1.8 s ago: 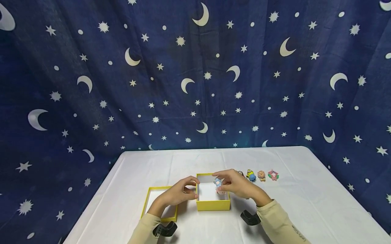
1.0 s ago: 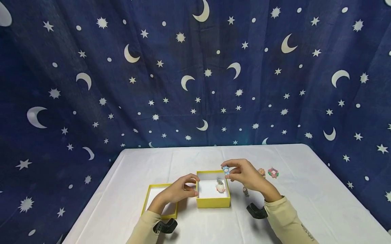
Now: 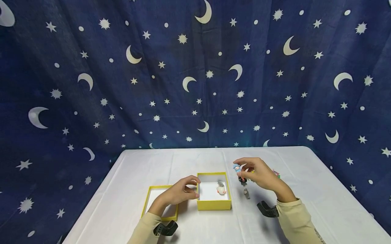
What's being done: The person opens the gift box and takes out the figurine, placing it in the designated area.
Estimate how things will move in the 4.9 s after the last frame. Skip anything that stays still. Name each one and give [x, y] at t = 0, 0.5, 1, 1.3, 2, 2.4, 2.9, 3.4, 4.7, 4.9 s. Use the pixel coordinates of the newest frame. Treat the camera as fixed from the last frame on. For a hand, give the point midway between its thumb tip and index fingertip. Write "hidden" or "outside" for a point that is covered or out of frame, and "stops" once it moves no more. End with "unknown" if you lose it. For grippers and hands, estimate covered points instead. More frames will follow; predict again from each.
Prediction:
light blue figurine: [237, 169] [243, 172] [246, 172] [248, 173] [253, 179] [257, 183] [254, 189] [253, 192] stops
right hand: [238, 170] [243, 173] [246, 172] [248, 175] [254, 182] [258, 187] [256, 192] stops

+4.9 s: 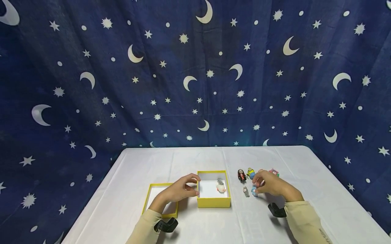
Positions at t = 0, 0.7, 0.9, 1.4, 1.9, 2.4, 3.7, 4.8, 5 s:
right hand: [257, 190] [248, 176] [244, 174] [233, 173] [222, 179] [219, 184] [223, 190] [218, 184] [219, 187]

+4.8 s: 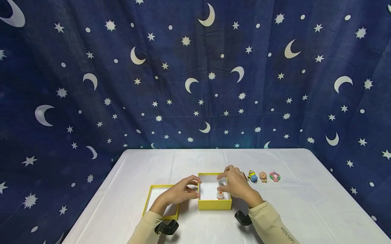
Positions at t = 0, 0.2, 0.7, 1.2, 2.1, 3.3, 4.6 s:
round white and peach figurine: [220, 195] [220, 195] [220, 194] [221, 187] [225, 174] [228, 168] [241, 168]
right hand: [219, 186] [220, 189] [221, 195] [222, 187] [224, 174] [226, 168] [240, 168]

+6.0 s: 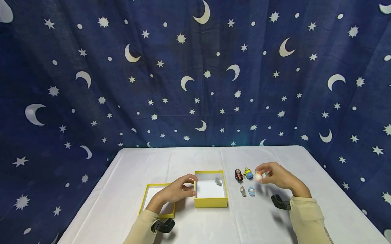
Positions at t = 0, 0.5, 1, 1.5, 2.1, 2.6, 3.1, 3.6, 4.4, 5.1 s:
round white and peach figurine: [258, 176] [260, 182] [259, 186] [259, 189] stops
right hand: [259, 179] [260, 183] [262, 188] [263, 191] [263, 191] [263, 190] [262, 181] [253, 172] [233, 170] [221, 178]

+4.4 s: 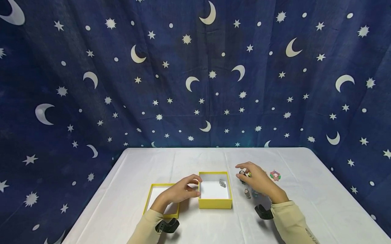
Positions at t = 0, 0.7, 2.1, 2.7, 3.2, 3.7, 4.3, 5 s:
small gray and white figurine: [222, 183] [222, 183] hidden hidden [221, 187] [224, 172] [227, 174] [226, 168]
right hand: [237, 172] [226, 179] [223, 194] [226, 196] [223, 189] [223, 174] [224, 177] [224, 171]

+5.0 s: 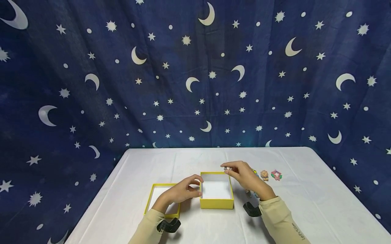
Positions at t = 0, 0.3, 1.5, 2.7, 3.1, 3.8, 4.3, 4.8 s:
small gray and white figurine: [227, 167] [230, 165] [235, 167] [241, 169] [250, 170] [265, 167] [273, 174] [277, 179]
right hand: [224, 170] [228, 166] [233, 169] [240, 171] [249, 171] [265, 169] [274, 176] [276, 182]

